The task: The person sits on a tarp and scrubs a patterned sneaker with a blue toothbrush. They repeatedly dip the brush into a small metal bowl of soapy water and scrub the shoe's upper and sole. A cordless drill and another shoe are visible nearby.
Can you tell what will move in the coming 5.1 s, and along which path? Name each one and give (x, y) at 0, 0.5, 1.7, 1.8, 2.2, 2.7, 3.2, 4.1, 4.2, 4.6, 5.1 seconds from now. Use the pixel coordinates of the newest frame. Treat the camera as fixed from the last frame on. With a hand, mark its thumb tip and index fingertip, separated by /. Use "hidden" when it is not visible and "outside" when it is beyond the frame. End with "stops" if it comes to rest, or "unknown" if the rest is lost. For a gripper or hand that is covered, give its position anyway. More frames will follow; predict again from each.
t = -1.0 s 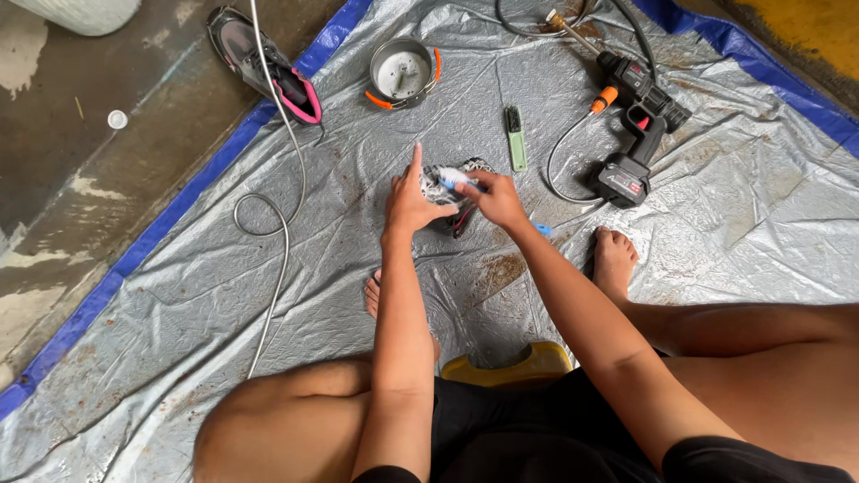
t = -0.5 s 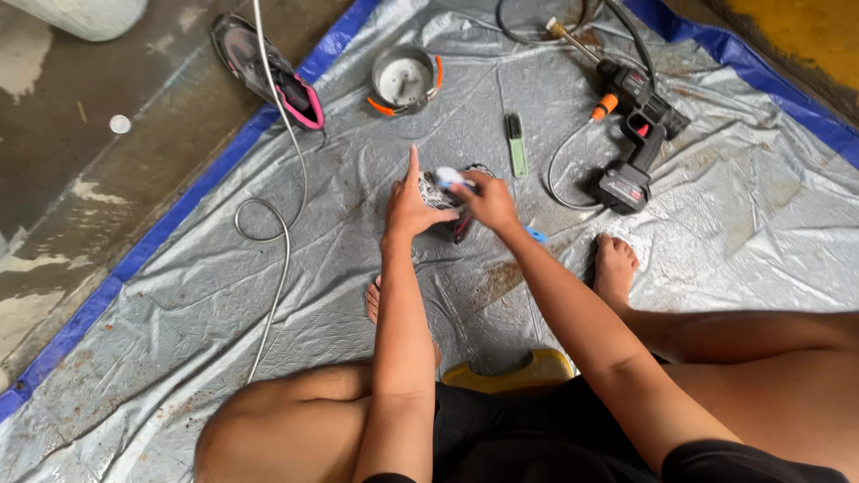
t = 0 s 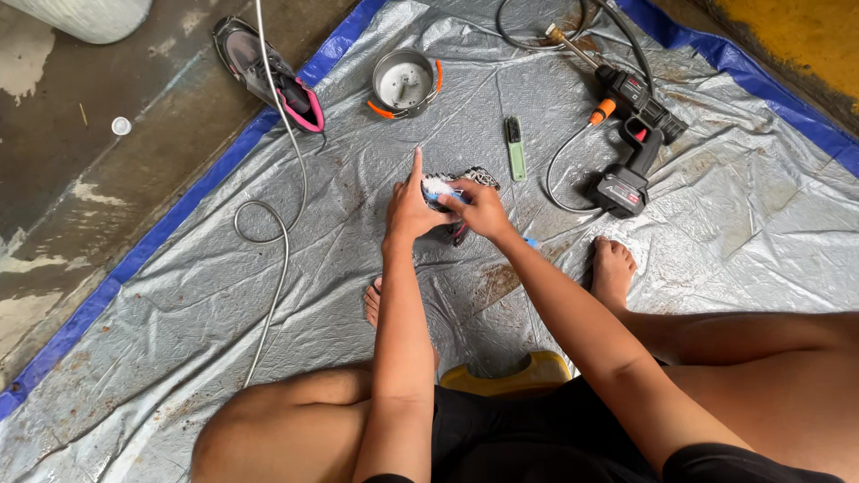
blue brush with white bristles: (482, 217) (484, 186) (472, 159) (473, 160) (488, 190) (488, 199) (481, 194) (496, 198) (500, 196) (477, 185) (480, 202)
left hand: (458, 223)/(416, 150) (455, 231)/(416, 152) (456, 228)/(417, 149) (455, 228)/(417, 149) (460, 224)/(419, 146) (459, 227)/(417, 151) (461, 226)/(420, 152) (462, 229)/(420, 153) (464, 230)/(425, 155) (466, 232)/(436, 186) (463, 236)/(432, 196)
right hand: (442, 199)/(443, 188) (465, 201)/(457, 180) (456, 190)/(443, 181) (455, 191)/(442, 182) (457, 195)/(450, 182) (461, 203)/(454, 186) (449, 196)/(443, 180) (454, 198)/(444, 187) (458, 200)/(449, 189) (446, 183)/(447, 171) (448, 196)/(451, 189)

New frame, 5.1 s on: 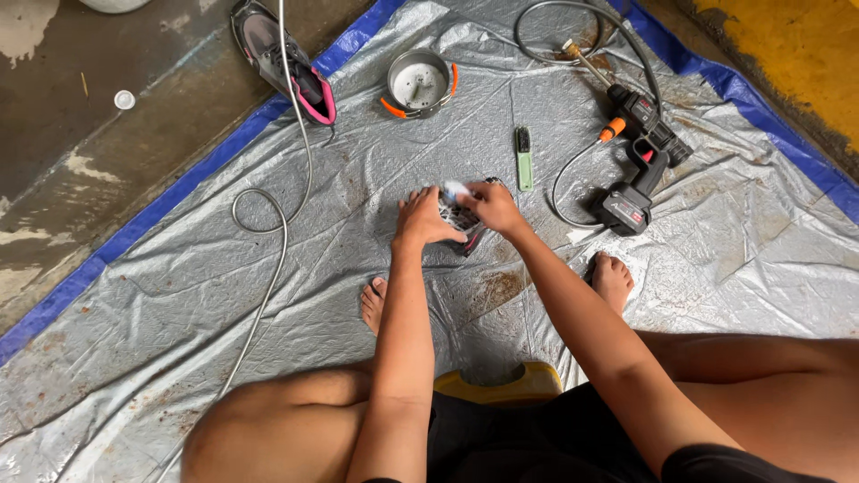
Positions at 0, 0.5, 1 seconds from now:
blue brush with white bristles: (486, 209) (508, 230) (505, 227)
right hand: (456, 201)/(458, 194) (464, 213)/(464, 207) (462, 221)/(460, 210)

